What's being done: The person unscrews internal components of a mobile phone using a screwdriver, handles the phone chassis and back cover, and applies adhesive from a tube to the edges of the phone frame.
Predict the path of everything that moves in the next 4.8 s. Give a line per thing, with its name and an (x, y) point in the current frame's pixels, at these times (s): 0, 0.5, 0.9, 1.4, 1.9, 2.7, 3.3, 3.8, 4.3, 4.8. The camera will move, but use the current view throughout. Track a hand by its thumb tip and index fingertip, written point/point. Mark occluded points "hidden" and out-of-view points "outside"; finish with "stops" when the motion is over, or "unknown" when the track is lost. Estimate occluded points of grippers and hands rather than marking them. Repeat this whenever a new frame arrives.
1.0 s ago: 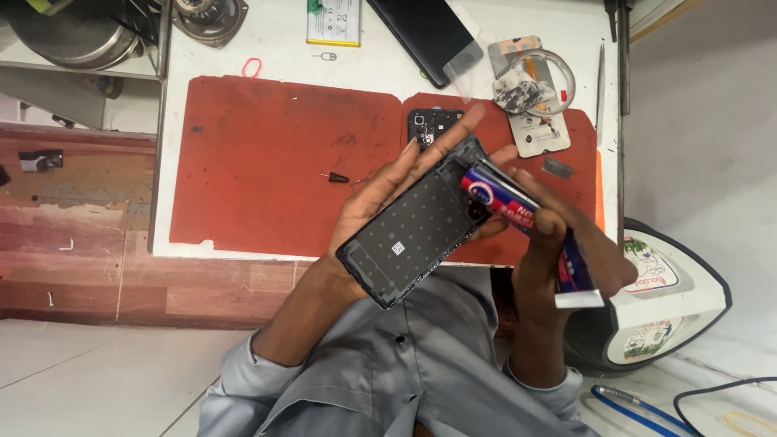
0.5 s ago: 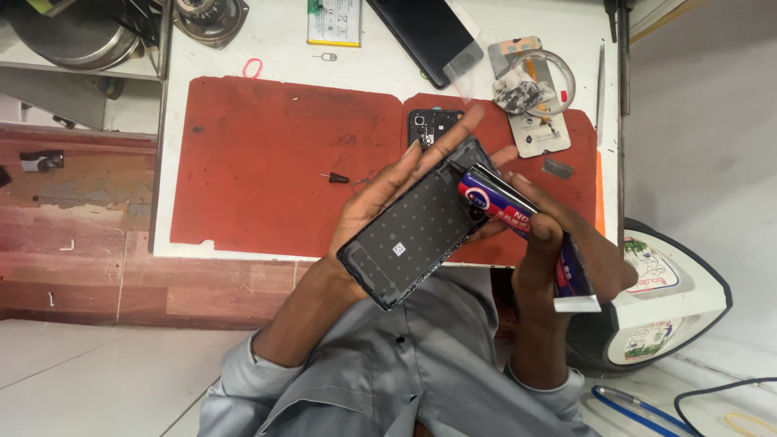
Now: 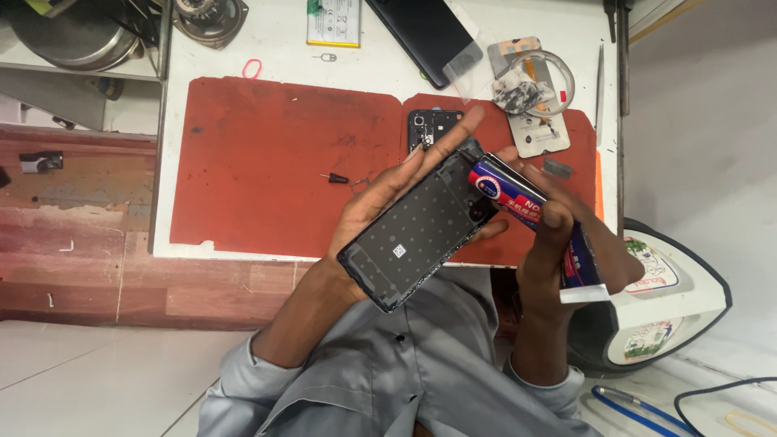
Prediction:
phone back cover: (420, 226) (422, 225) (421, 227) (419, 226) (415, 235) (129, 199) (272, 140) (339, 160) (338, 160) (298, 144)
blue and red adhesive tube: (538, 216) (550, 204) (545, 212) (534, 221) (636, 189) (196, 169) (336, 194) (382, 210) (377, 212) (339, 190)
small black tube cap with pin: (338, 178) (338, 178) (338, 178) (338, 178) (338, 178) (338, 178) (397, 164) (463, 148) (456, 156) (381, 142)
left hand: (413, 147)/(472, 118) (411, 148)/(470, 123) (414, 149)/(471, 122) (411, 148)/(471, 116) (417, 179)/(453, 116) (206, 201)/(171, 166) (345, 208)/(329, 178) (385, 225)/(376, 199) (386, 226)/(373, 205) (346, 199)/(332, 171)
right hand: (556, 196)/(545, 175) (572, 187)/(557, 167) (564, 193)/(551, 174) (554, 202)/(543, 176) (692, 190)/(619, 159) (381, 157)/(392, 133) (421, 160)/(421, 136) (464, 155)/(462, 128) (458, 165)/(455, 135) (399, 180)/(409, 134)

